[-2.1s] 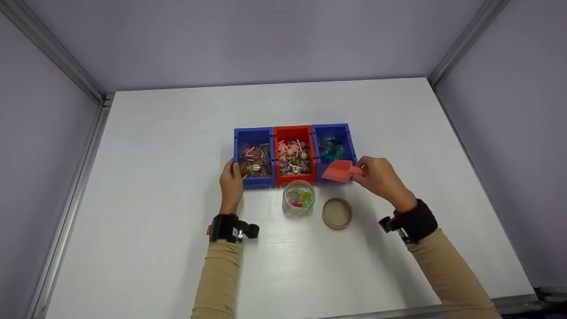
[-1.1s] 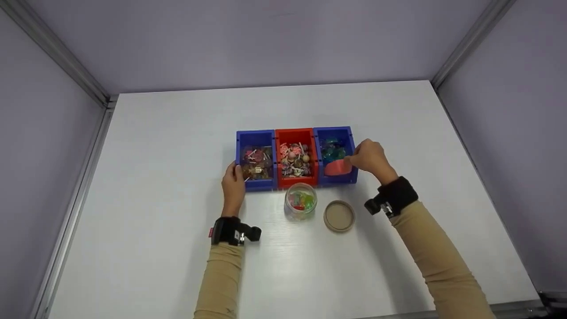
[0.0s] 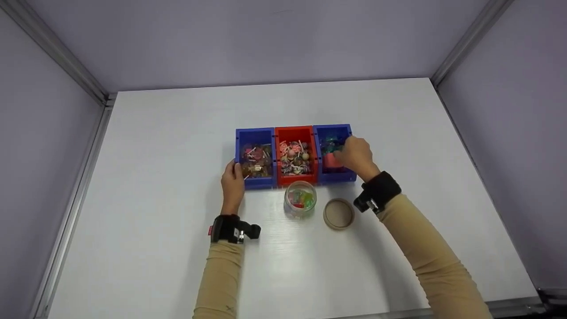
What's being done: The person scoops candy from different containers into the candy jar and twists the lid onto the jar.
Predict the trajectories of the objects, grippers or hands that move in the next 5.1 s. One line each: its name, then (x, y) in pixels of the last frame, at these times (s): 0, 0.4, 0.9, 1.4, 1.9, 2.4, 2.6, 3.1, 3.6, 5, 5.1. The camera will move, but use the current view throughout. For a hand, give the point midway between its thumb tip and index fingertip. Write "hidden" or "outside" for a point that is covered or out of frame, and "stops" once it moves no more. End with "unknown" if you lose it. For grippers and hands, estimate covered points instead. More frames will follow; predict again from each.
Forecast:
right hand: (340, 154) (342, 152) (340, 160) (350, 160) (341, 166) (346, 169) (345, 169) stops

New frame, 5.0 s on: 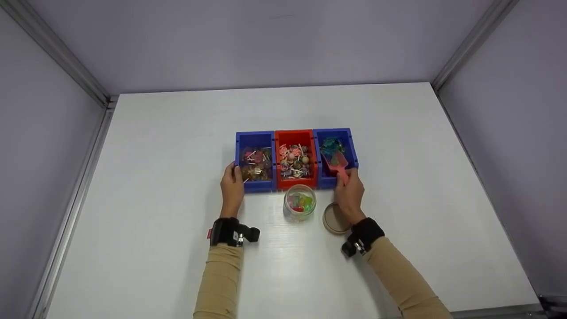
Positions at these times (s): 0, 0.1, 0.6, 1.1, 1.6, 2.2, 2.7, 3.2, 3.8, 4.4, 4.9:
pink plastic scoop: (338, 164) (338, 163) (339, 162) (340, 160) (341, 162) (339, 166) (329, 187) (328, 197) stops
right hand: (341, 173) (340, 172) (343, 173) (345, 172) (348, 173) (351, 178) (346, 193) (346, 201) (345, 198) stops

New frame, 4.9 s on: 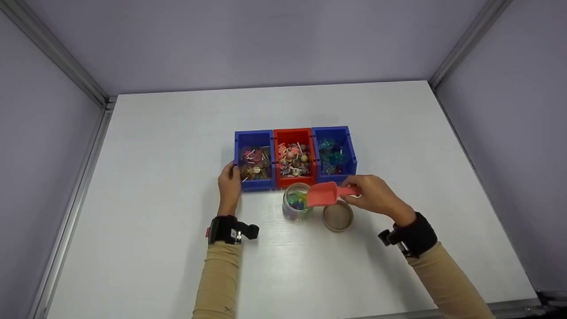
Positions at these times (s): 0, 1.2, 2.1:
pink plastic scoop: (326, 193) (344, 164) (342, 164)
right hand: (343, 192) (356, 158) (343, 151)

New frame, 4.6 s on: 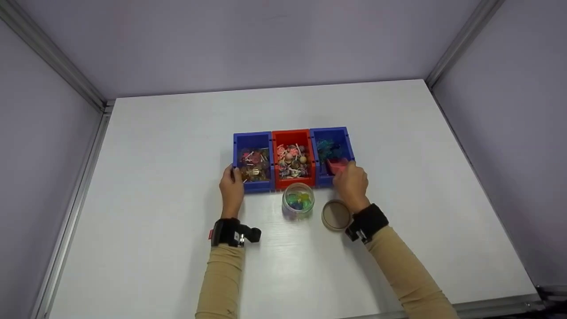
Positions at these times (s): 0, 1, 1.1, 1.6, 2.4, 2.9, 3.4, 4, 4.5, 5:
pink plastic scoop: (338, 167) (338, 166) (339, 166) (339, 164) (341, 161) (343, 162) (335, 173) (326, 189) stops
right hand: (343, 170) (342, 174) (342, 175) (345, 174) (351, 168) (356, 167) (351, 176) (340, 188) stops

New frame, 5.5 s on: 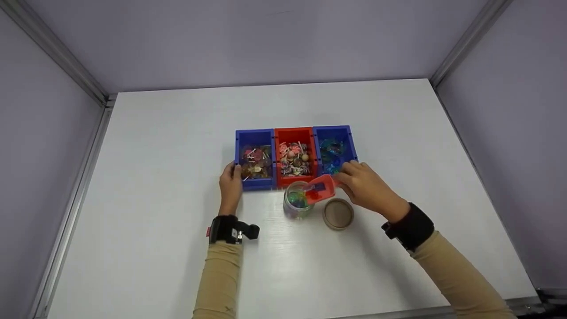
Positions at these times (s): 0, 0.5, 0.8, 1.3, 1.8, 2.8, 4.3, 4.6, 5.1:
pink plastic scoop: (322, 188) (322, 185) (324, 187) (344, 170) (347, 166) (341, 165) stops
right hand: (335, 182) (334, 179) (339, 180) (358, 168) (359, 161) (349, 155) (348, 163) (342, 167) (344, 170)

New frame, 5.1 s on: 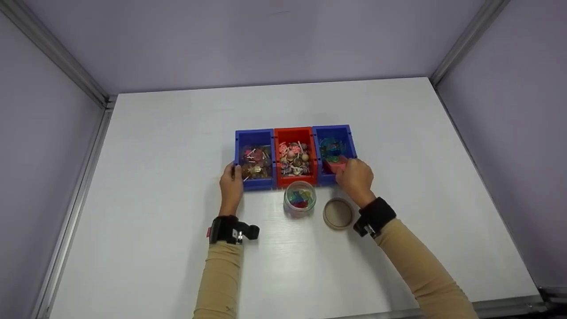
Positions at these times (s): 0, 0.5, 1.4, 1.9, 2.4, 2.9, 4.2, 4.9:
pink plastic scoop: (337, 165) (338, 160) (336, 158) (337, 158) (339, 158) (341, 159) (344, 170) (337, 183)
right hand: (344, 169) (342, 165) (340, 165) (341, 167) (344, 168) (347, 171) (355, 179) (351, 189)

